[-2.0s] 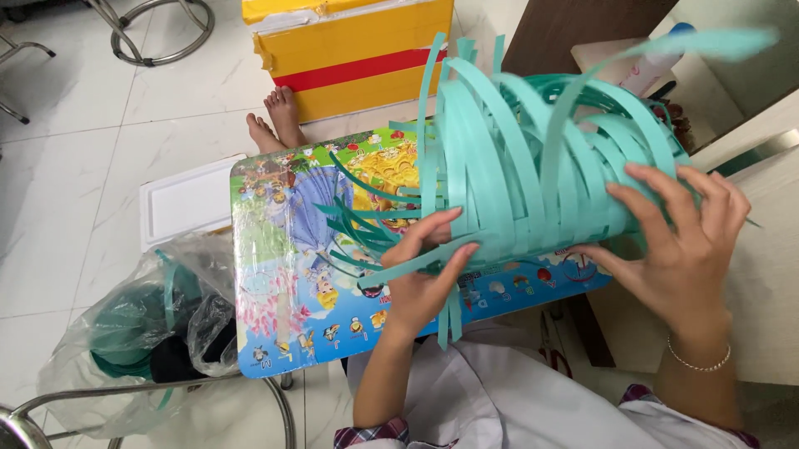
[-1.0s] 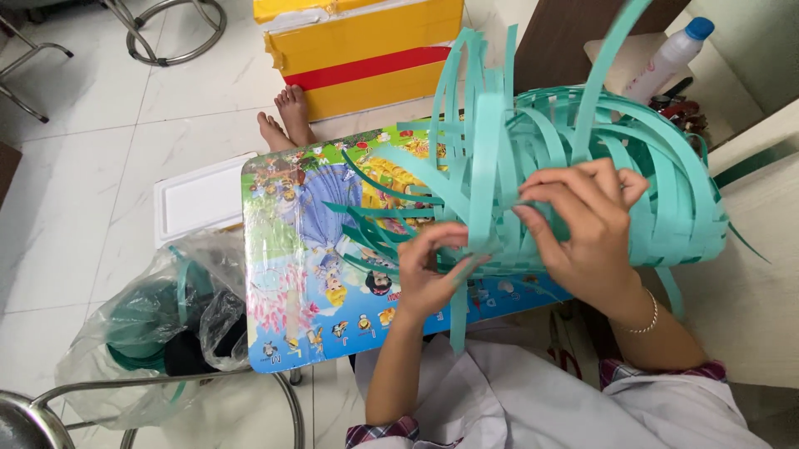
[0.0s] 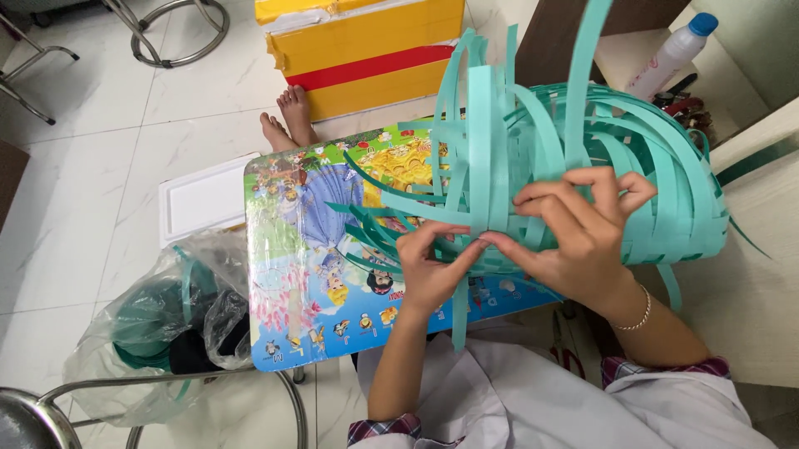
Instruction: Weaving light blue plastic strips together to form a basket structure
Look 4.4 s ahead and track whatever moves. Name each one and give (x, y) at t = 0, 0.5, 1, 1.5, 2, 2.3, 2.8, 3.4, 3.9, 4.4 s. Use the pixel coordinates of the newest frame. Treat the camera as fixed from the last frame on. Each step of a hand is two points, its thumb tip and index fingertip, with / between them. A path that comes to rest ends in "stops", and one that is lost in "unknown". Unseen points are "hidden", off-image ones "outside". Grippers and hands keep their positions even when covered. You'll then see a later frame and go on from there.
light blue woven plastic strip basket: (581, 172) (581, 174) (577, 171) (576, 169) (570, 166) (554, 171) (558, 164) (572, 169) (582, 163) (552, 173)
left hand: (486, 239)/(469, 232) (484, 242)/(476, 233) (478, 219)/(470, 199) (449, 227)/(449, 228) (439, 215)/(440, 212) (429, 214)/(432, 211) (426, 201)/(429, 201) (435, 216)/(448, 213) (445, 231)/(449, 228) (413, 180)/(408, 175)
right hand: (479, 237)/(527, 218) (496, 239)/(513, 216) (508, 242)/(505, 235) (492, 202)/(512, 202) (489, 185)/(502, 180) (553, 274)/(587, 200) (590, 250)/(660, 190) (623, 225)/(703, 214) (626, 228)/(704, 212) (583, 227)/(644, 166)

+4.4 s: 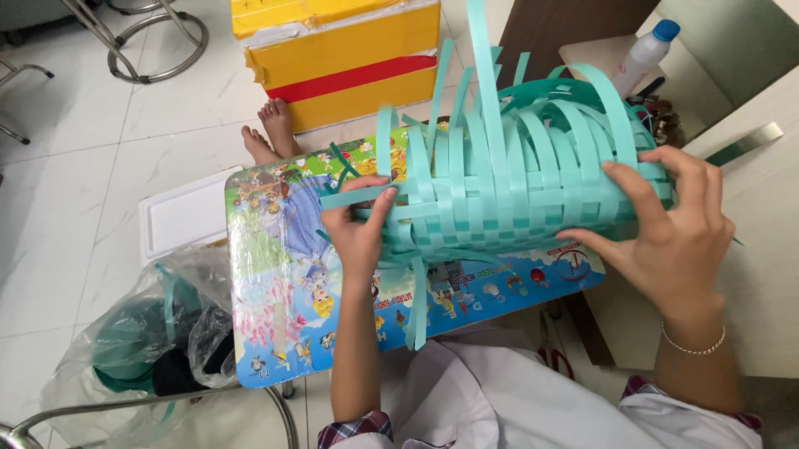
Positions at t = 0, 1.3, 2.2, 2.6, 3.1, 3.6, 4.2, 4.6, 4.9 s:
light blue woven plastic strip basket: (524, 177) (522, 170) (535, 168) (539, 169) (531, 172) (519, 193) (531, 202) (517, 179) (505, 183)
left hand: (391, 188)/(386, 184) (430, 227)/(427, 213) (424, 239)/(389, 184) (423, 240)/(405, 194) (428, 215)/(416, 182) (418, 240)/(426, 200) (401, 227)/(401, 220) (395, 244)/(395, 253) (384, 231)/(392, 230)
right hand: (557, 229)/(609, 168) (448, 209)/(422, 201) (455, 203)/(463, 198) (457, 202)/(464, 196) (449, 213)/(453, 210) (512, 204)/(509, 200) (502, 300)/(508, 263) (482, 262)/(490, 209) (499, 263)/(518, 184)

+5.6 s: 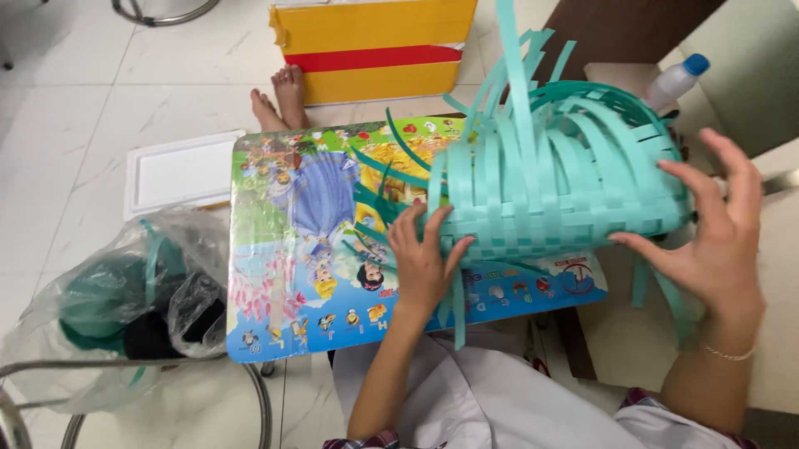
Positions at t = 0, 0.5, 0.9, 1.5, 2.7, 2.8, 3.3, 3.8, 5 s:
light blue woven plastic strip basket: (556, 177) (554, 185) (549, 184) (552, 169) (542, 195) (543, 195) (526, 212) (521, 206) (494, 178)
left hand: (471, 236)/(447, 210) (455, 231)/(440, 209) (422, 212)/(423, 225) (417, 184)/(404, 219) (453, 262)/(401, 263) (449, 250)/(403, 256) (462, 239)/(442, 238) (425, 259)/(401, 249) (374, 238)/(368, 244)
right hand: (615, 235)/(663, 164) (619, 251)/(654, 196) (622, 250)/(663, 200) (628, 243)/(725, 189) (493, 226)/(541, 216) (488, 225)/(539, 217) (502, 226)/(477, 172) (553, 295)/(608, 239) (584, 247)/(575, 235)

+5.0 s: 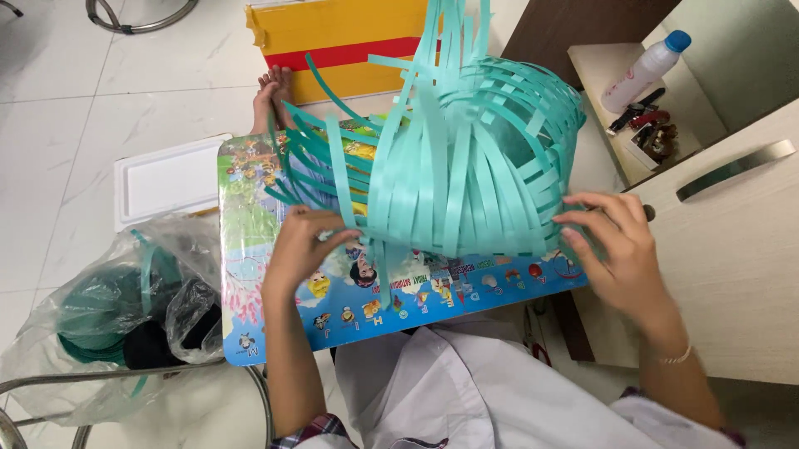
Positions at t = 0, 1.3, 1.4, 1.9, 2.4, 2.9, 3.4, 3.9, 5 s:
light blue woven plastic strip basket: (474, 168) (450, 152) (450, 152) (450, 159) (460, 157) (460, 156) (465, 156) stops
left hand: (360, 235)/(354, 241) (339, 212)/(341, 218) (339, 213)/(340, 221) (340, 214)/(341, 220) (342, 215)/(342, 218) (340, 215)/(348, 215) (341, 215)/(349, 214) (347, 217)/(350, 222) (348, 216)/(348, 223)
right hand: (566, 232)/(557, 221) (573, 172)/(557, 193) (563, 173)/(546, 181) (605, 193)/(602, 191) (567, 192)/(568, 180) (519, 188)/(514, 179) (527, 176)/(512, 167) (585, 171)/(564, 169) (527, 204)/(507, 181)

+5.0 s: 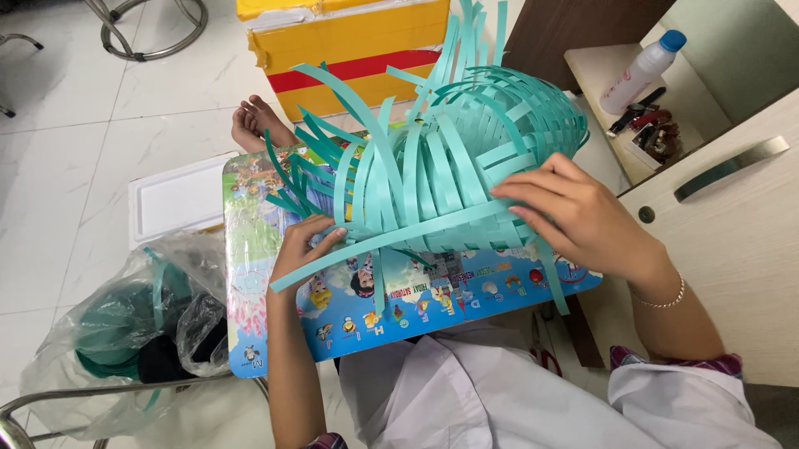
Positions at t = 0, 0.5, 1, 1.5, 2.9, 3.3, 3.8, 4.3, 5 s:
right hand: (514, 213)/(493, 191) (512, 194)/(487, 165) (504, 209)/(486, 198) (498, 179)/(490, 168) (476, 188)/(487, 176) (514, 178)/(532, 157) (474, 215)/(476, 160) (464, 262)/(458, 255) (444, 226)/(465, 195)

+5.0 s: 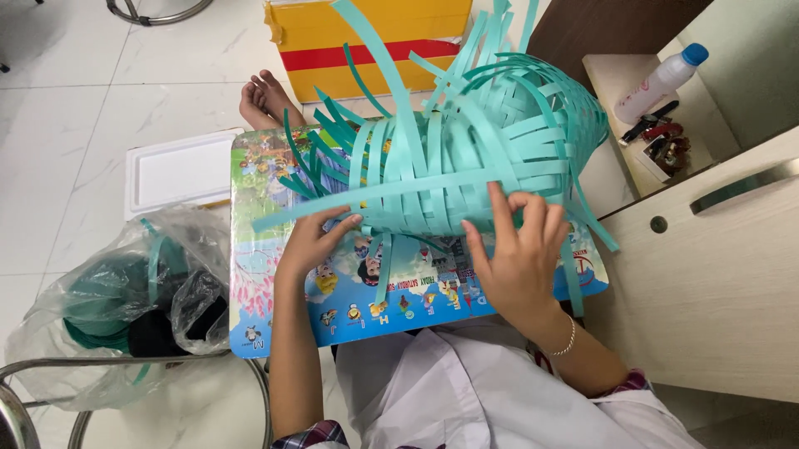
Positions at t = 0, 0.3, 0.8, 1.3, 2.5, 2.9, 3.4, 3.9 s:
left hand: (360, 216)/(352, 213) (361, 216)/(354, 214) (361, 217)/(365, 219) (358, 217)/(350, 209) (358, 220)/(352, 214) (358, 218)/(352, 214) (353, 201)/(354, 196) (348, 194)/(339, 183)
right hand: (468, 219)/(492, 189) (465, 223)/(480, 217) (472, 235)/(485, 232) (485, 233)/(490, 239) (450, 227)/(470, 221) (496, 193)/(494, 171) (505, 194)/(509, 133) (508, 226)/(528, 168)

